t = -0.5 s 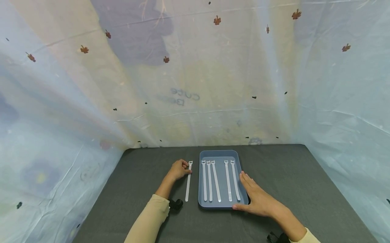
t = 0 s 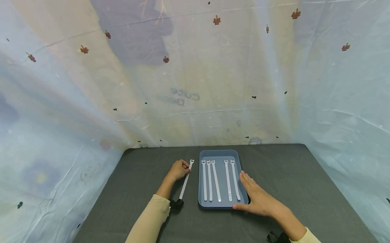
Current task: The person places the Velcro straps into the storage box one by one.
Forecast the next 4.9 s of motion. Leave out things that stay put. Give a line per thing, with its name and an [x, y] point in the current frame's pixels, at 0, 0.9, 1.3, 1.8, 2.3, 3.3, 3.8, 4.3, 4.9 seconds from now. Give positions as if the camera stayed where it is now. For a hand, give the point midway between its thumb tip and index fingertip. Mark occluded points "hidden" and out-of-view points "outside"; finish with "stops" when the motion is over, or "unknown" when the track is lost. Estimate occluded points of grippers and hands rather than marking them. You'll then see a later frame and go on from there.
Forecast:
white Velcro strap: [186, 180] [185, 177] [184, 174] [189, 166] [197, 160] [220, 170] [225, 173] [224, 172] [223, 175]
left hand: [186, 170] [185, 169] [185, 165] [188, 159] [196, 154] [218, 163] [223, 165] [221, 162] [219, 166]

